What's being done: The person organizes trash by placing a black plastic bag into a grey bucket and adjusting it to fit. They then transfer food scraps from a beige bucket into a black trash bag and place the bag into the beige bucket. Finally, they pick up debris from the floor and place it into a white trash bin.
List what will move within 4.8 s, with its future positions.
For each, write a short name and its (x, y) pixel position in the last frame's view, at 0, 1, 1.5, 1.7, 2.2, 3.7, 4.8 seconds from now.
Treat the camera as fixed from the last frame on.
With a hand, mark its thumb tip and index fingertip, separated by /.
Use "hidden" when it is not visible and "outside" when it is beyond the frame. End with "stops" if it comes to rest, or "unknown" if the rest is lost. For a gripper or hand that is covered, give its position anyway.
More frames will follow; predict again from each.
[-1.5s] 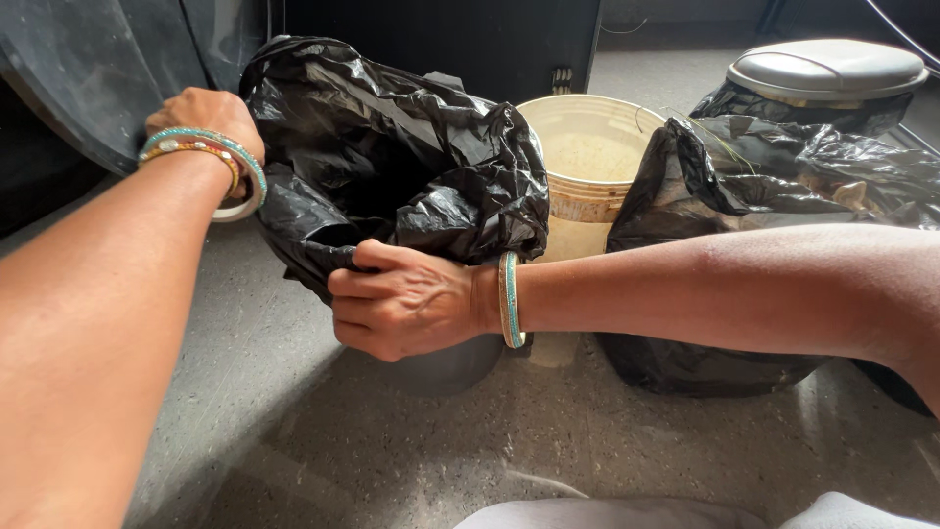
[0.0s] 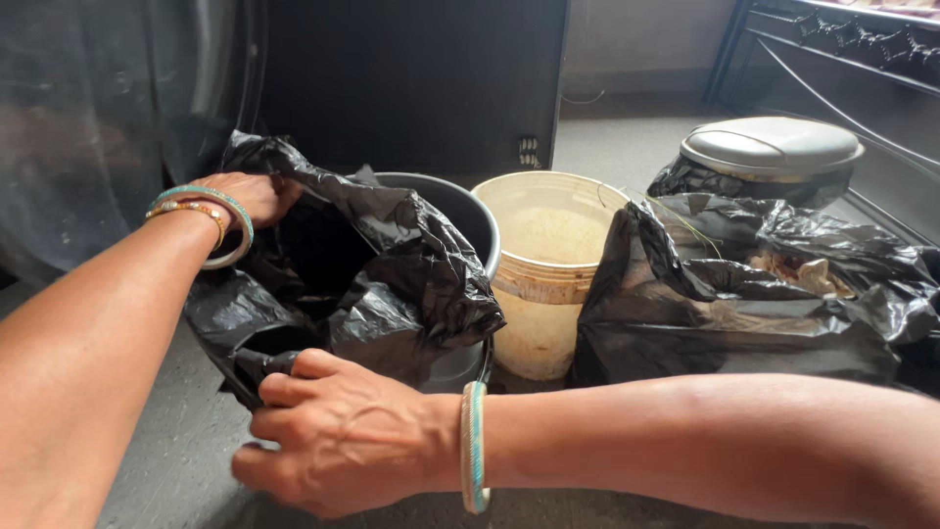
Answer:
empty black plastic bin liner: (345, 272) (336, 268) (333, 276) (329, 280) (335, 288) (341, 291) (333, 260)
grey pedal bin with handle and lid: (448, 345) (393, 394) (386, 392) (379, 391) (392, 389) (390, 389) (389, 370)
left hand: (303, 183)/(285, 189) (297, 207)/(304, 171) (312, 191)/(307, 157) (308, 182)/(287, 190) (301, 177)/(282, 201) (314, 180)/(290, 206) (251, 211)/(237, 209)
right hand: (280, 486)/(289, 465) (337, 222)/(350, 138) (350, 164)/(382, 140) (360, 151)/(395, 141) (371, 167)/(405, 191) (405, 189)/(429, 186) (414, 262)/(418, 252)

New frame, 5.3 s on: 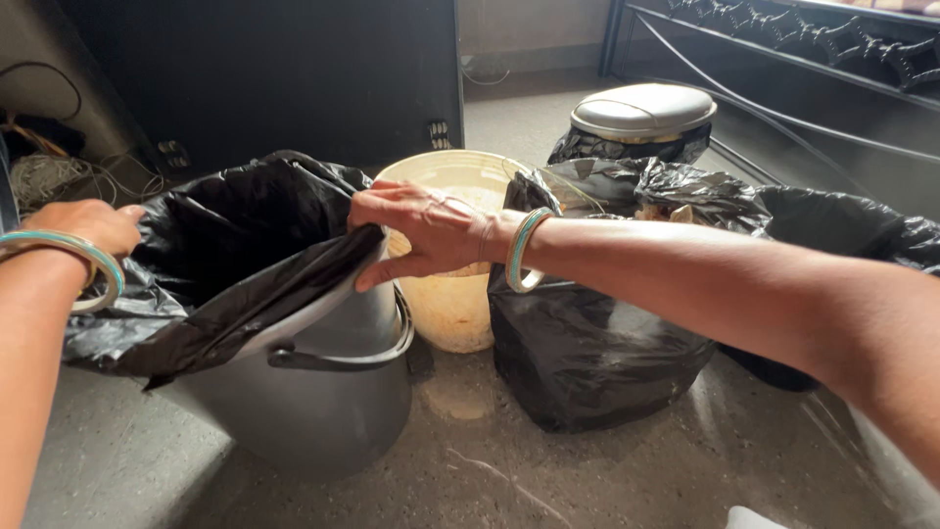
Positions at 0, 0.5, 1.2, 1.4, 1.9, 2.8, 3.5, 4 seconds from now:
empty black plastic bin liner: (228, 264) (213, 254) (209, 255) (216, 252) (211, 255) (212, 266) (236, 250) (240, 242)
grey pedal bin with handle and lid: (301, 375) (300, 372) (300, 371) (303, 382) (284, 387) (283, 391) (292, 371) (291, 368)
left hand: (136, 209)/(104, 233) (144, 215)/(110, 219) (141, 220)/(112, 223) (138, 218)/(105, 223) (132, 215)/(92, 220) (123, 207)/(93, 216) (126, 211)/(85, 216) (137, 213)/(104, 210)
right hand: (363, 292)/(355, 231) (306, 329)/(297, 297) (239, 311)/(236, 296) (273, 334)/(271, 326) (288, 386)/(262, 378) (339, 404)/(318, 393) (329, 225)/(355, 237) (373, 186)/(384, 199)

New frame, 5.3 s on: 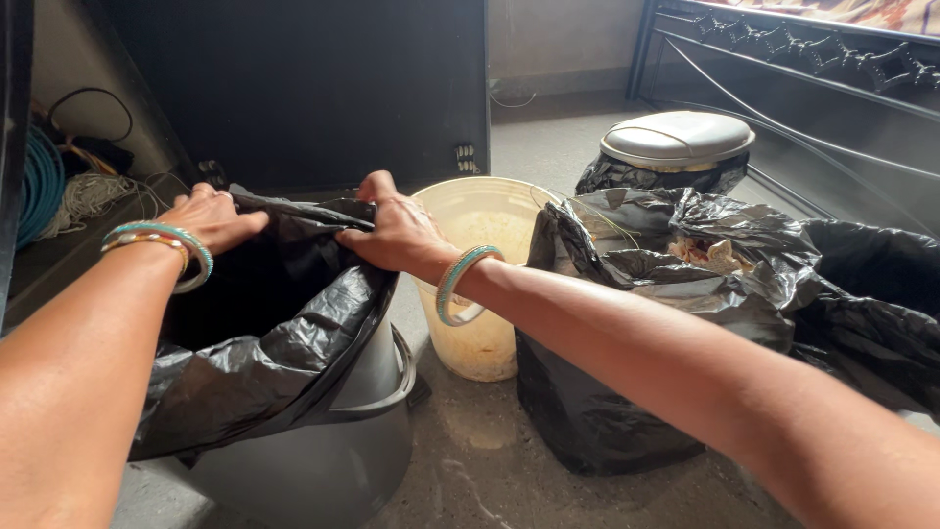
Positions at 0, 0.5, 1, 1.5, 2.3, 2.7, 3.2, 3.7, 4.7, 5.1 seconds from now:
empty black plastic bin liner: (257, 309) (255, 322) (256, 332) (260, 334) (247, 342) (238, 335) (244, 323) (238, 319) (245, 313) (255, 303)
grey pedal bin with handle and lid: (308, 433) (313, 444) (318, 451) (323, 461) (317, 454) (299, 456) (297, 438) (292, 435) (283, 450) (282, 470)
left hand: (256, 221)/(224, 206) (254, 195)/(231, 209) (256, 196)/(241, 213) (267, 213)/(252, 222) (243, 222)/(223, 234) (220, 237)/(213, 235) (214, 237)/(194, 227) (208, 235)/(187, 227) (198, 237)/(176, 227) (195, 234)/(176, 221)
right hand: (338, 234)/(366, 197) (376, 206)/(385, 221) (355, 206)/(355, 232) (371, 246)/(370, 237) (388, 305)/(377, 299) (389, 232)/(395, 256) (329, 236)/(356, 226) (363, 348)/(336, 338) (352, 436)/(328, 410) (273, 423)/(266, 426)

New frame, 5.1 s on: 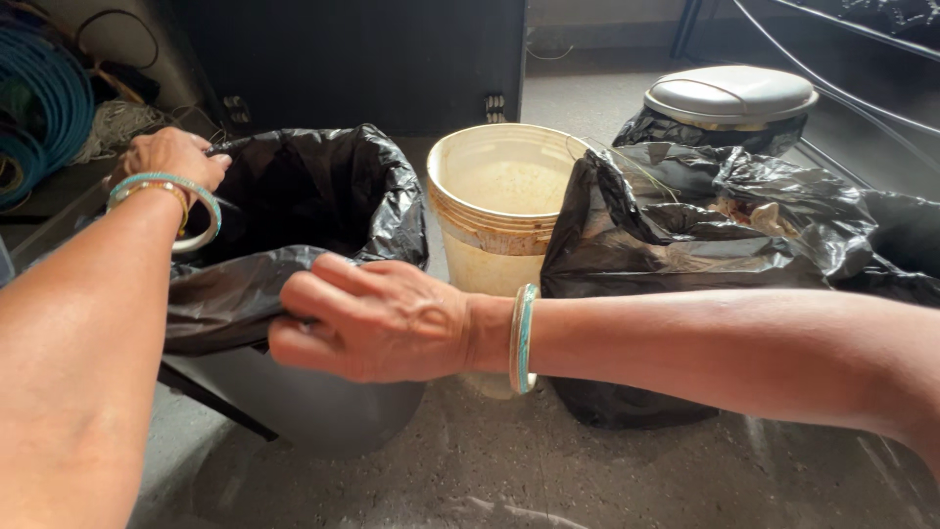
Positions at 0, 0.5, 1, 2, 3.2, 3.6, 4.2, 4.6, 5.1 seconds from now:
empty black plastic bin liner: (286, 228) (274, 245) (270, 248) (260, 268) (297, 327) (288, 309) (310, 299) (320, 302) (320, 305)
grey pedal bin with handle and lid: (308, 389) (297, 398) (300, 385) (325, 391) (401, 436) (429, 429) (442, 444) (451, 455) (440, 456)
left hand: (227, 160)/(209, 146) (218, 168)/(201, 152) (186, 146)/(170, 147) (273, 188)/(251, 141) (305, 172)/(282, 157) (308, 178)/(291, 146) (338, 170)/(328, 143) (344, 168)/(330, 146) (345, 158)/(330, 140)
right hand: (306, 332)/(301, 333) (311, 390)/(312, 377) (257, 440)/(274, 417) (317, 230)/(341, 240) (335, 359)/(341, 336) (345, 363)/(351, 342) (329, 423)/(334, 402) (320, 402)/(329, 388) (377, 355)/(373, 345)

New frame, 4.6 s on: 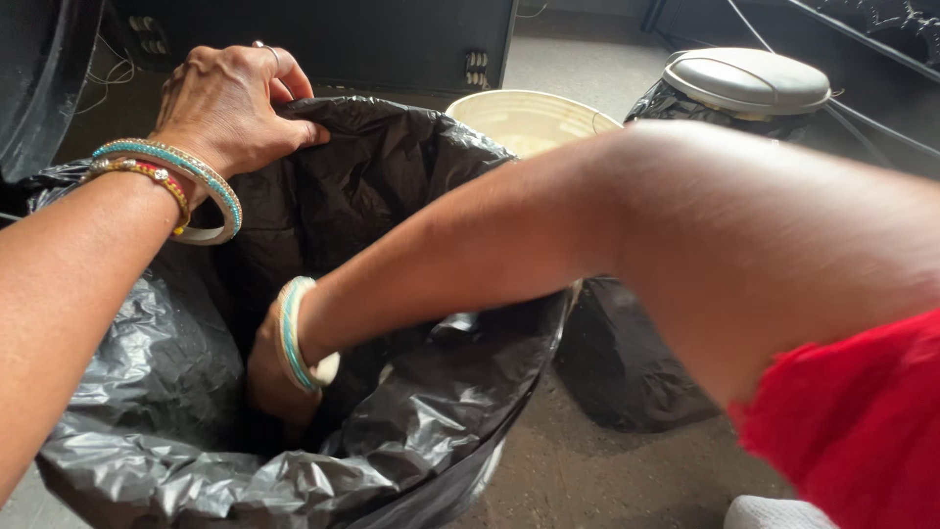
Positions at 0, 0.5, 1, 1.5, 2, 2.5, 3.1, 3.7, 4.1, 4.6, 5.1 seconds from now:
empty black plastic bin liner: (294, 309) (296, 315) (312, 307) (292, 310) (288, 292) (486, 250) stops
grey pedal bin with handle and lid: (463, 485) (453, 488) (468, 471) (422, 454) (388, 427) (383, 199) stops
black trash bag full of scraps: (632, 345) (632, 345) (632, 345) (632, 345) (632, 345) (632, 345) (632, 345) (632, 345) (782, 338) (806, 330) outside
left hand: (321, 135)/(301, 103) (322, 121)/(301, 96) (327, 115)/(304, 90) (303, 112)/(285, 89) (289, 94)/(261, 78) (382, 28)/(367, 23) (554, 8)/(551, 16) (613, 115)/(599, 114) (610, 185)/(575, 180) (573, 106)/(565, 105) (633, 40)/(645, 55)
right hand: (292, 424)/(298, 402) (361, 365)/(352, 349) (343, 399)/(331, 392) (380, 332)/(367, 332) (351, 234)/(319, 234) (377, 181)/(364, 188) (510, 128)/(511, 138) (629, 156)/(632, 157) (694, 241)/(658, 212) (696, 265)/(692, 272) (768, 262)/(737, 261)

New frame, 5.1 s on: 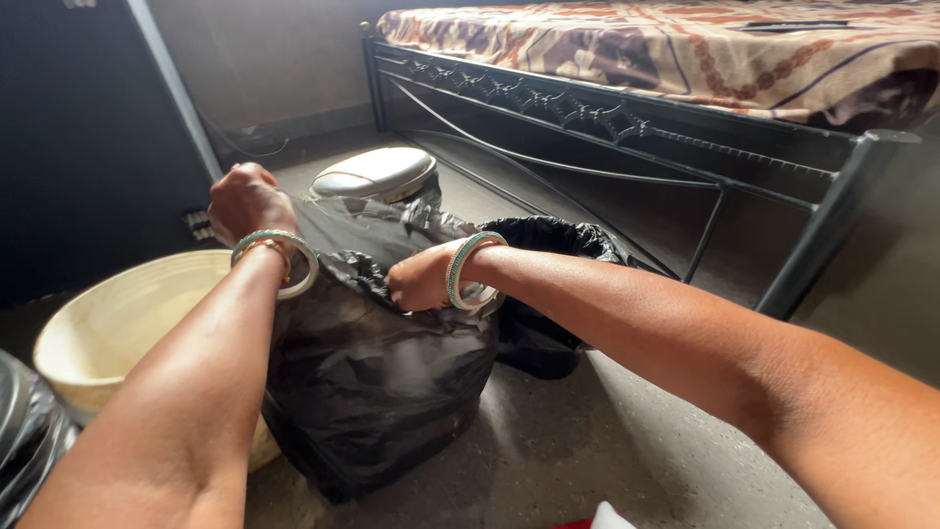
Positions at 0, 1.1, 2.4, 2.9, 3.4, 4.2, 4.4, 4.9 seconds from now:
black trash bag full of scraps: (382, 345) (391, 350) (396, 269) (396, 269) (396, 269) (408, 319) (395, 341) (388, 322)
small open bin with black liner: (551, 294) (551, 294) (550, 279) (529, 238) stops
left hand: (255, 181)/(275, 186) (382, 262)/(372, 264) (477, 250)/(469, 238) (459, 227)/(458, 194) (459, 240)/(449, 221) (411, 255)/(381, 253) (361, 294)/(338, 279) (321, 269)/(310, 262)
right hand: (412, 303)/(406, 306) (427, 293)/(418, 286) (516, 237)/(514, 207) (517, 199)/(509, 178) (499, 215)/(491, 186) (431, 286)/(437, 257) (430, 282)/(436, 271) (446, 221)/(439, 212)

